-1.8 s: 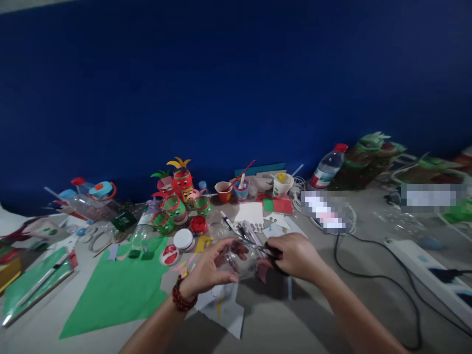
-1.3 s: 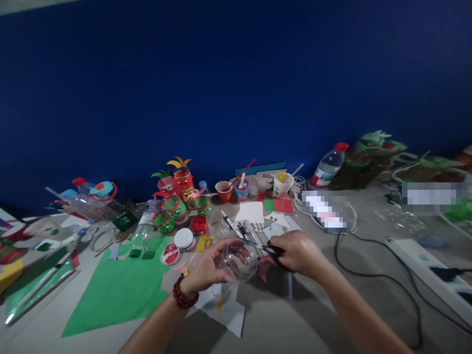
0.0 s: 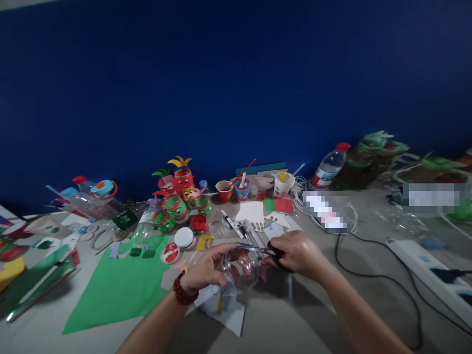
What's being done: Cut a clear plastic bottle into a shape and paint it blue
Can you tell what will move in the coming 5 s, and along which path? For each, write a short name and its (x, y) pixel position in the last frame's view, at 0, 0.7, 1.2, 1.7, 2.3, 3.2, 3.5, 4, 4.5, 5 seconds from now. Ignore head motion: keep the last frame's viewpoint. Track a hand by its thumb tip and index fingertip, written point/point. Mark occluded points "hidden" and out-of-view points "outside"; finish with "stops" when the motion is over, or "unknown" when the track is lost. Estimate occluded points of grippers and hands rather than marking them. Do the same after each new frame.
clear cut plastic bottle piece: (240, 269) (240, 275) (238, 257) (238, 262) (239, 265) stops
left hand: (224, 289)/(244, 251) (223, 293)/(248, 257) (242, 287)/(235, 233) (246, 287)/(238, 240) (246, 293)/(239, 243) (250, 293)/(238, 244) (247, 293)/(236, 242) (247, 294)/(239, 244) (244, 302)/(240, 244) (246, 301)/(240, 244)

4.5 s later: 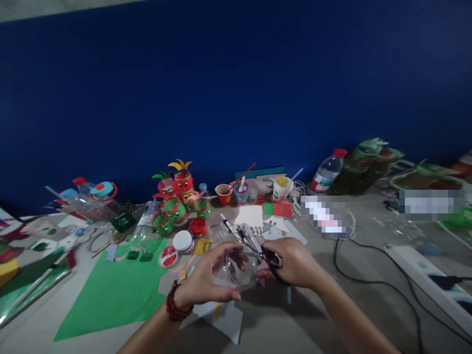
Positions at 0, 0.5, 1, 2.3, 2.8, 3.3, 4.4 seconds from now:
clear cut plastic bottle piece: (238, 269) (240, 268) (240, 267) (227, 254) (224, 253) (224, 252) (214, 240)
black-handled scissors: (265, 256) (265, 255) (265, 254) (264, 248) (265, 245) (263, 239) (262, 239)
left hand: (242, 306)/(239, 247) (245, 305)/(239, 247) (242, 303)/(239, 245) (213, 263)/(233, 239) (207, 257)/(230, 238) (224, 277)/(229, 238) (207, 233)/(217, 228)
right hand: (258, 265)/(273, 262) (259, 261)/(274, 259) (259, 259)/(275, 258) (258, 257)/(267, 254) (258, 249)/(270, 253) (263, 246)/(268, 246) (263, 248)/(260, 231)

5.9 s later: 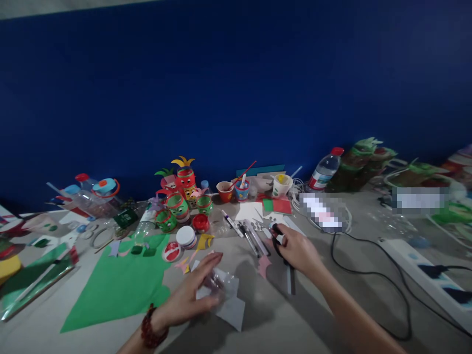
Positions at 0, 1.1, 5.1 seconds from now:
clear cut plastic bottle piece: (221, 285) (265, 248) (266, 243)
black-handled scissors: (274, 234) (281, 247) (286, 245)
white cardboard piece with brown back: (224, 303) (224, 303) (215, 274)
left hand: (219, 303)/(223, 258) (234, 263)/(244, 245) (208, 279)/(216, 276)
right hand: (271, 239)/(273, 237) (262, 254)/(267, 238) (269, 249)/(271, 236)

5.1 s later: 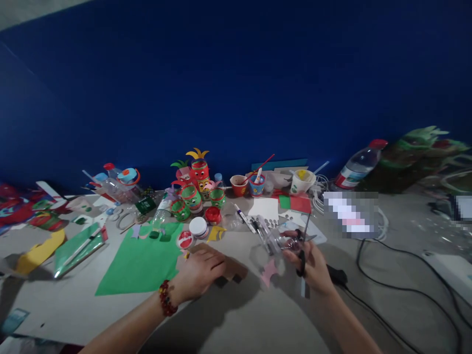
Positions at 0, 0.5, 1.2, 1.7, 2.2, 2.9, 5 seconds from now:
clear cut plastic bottle piece: (280, 243) (279, 244) (278, 244) (277, 244) (278, 250) (239, 246) (243, 253)
black-handled scissors: (303, 247) (302, 248) (300, 247) (297, 246) (291, 253) (270, 244) (264, 257)
white cardboard piece with brown back: (225, 266) (243, 294) (217, 294) (231, 288) (224, 293) stops
left hand: (219, 271)/(227, 269) (242, 310)/(244, 314) (211, 291)/(222, 300) (231, 282)/(247, 266) (229, 322)/(243, 288) (239, 252)/(238, 235) (244, 262)/(240, 235)
right hand: (284, 249)/(287, 236) (281, 250)/(287, 238) (279, 250)/(286, 238) (279, 251)/(283, 238) (272, 260)/(279, 239) (254, 253)/(257, 241) (251, 261)/(255, 248)

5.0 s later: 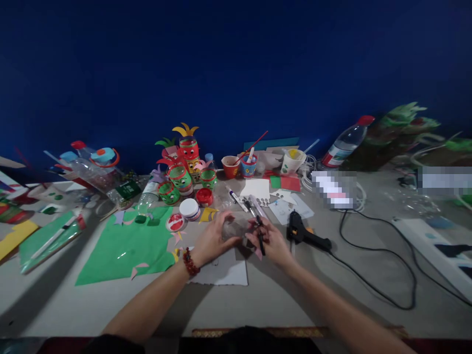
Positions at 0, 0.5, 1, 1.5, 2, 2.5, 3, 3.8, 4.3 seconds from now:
clear cut plastic bottle piece: (237, 229) (239, 226) (234, 228) (250, 243) (244, 240) (233, 223) (234, 218) (241, 226) (238, 230)
black-handled scissors: (259, 231) (262, 229) (265, 229) (278, 229) (275, 227) (275, 200) (261, 206) (265, 208) (262, 212)
left hand: (239, 237)/(234, 212) (242, 240)/(236, 213) (225, 218)/(233, 213) (237, 233)/(248, 223) (247, 257)/(245, 225) (228, 235)/(234, 206) (228, 235)/(230, 205) (228, 242)/(234, 210) (232, 245)/(238, 215)
right hand: (246, 235)/(249, 223) (249, 231)/(251, 223) (249, 236)/(252, 224) (259, 232)/(263, 230) (257, 228)/(263, 230) (265, 208)/(270, 206) (258, 215)/(266, 212) (275, 210)/(279, 214) (262, 218)/(274, 218)

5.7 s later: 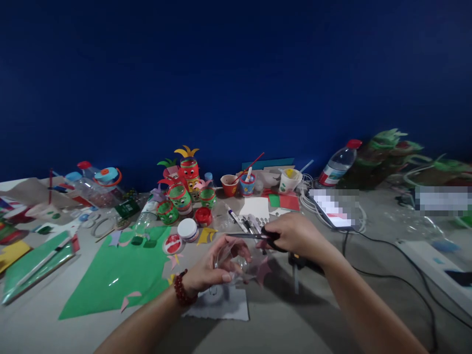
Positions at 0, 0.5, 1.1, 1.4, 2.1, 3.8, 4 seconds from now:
clear cut plastic bottle piece: (236, 258) (229, 251) (225, 251) (225, 263) (222, 244) (235, 248) (237, 248)
black-handled scissors: (263, 236) (268, 217) (261, 228) (233, 253) (237, 232) (269, 220) (269, 220)
left hand: (229, 281)/(240, 247) (238, 259)/(228, 224) (244, 264)/(232, 226) (236, 264)/(241, 246) (222, 246)/(224, 224) (238, 260)/(233, 231) (238, 275)/(229, 227)
right hand: (259, 239)/(277, 241) (257, 225)/(266, 224) (250, 233)/(266, 240) (231, 264)/(239, 267) (244, 239)/(241, 237) (243, 255)/(240, 228) (247, 253)/(243, 228)

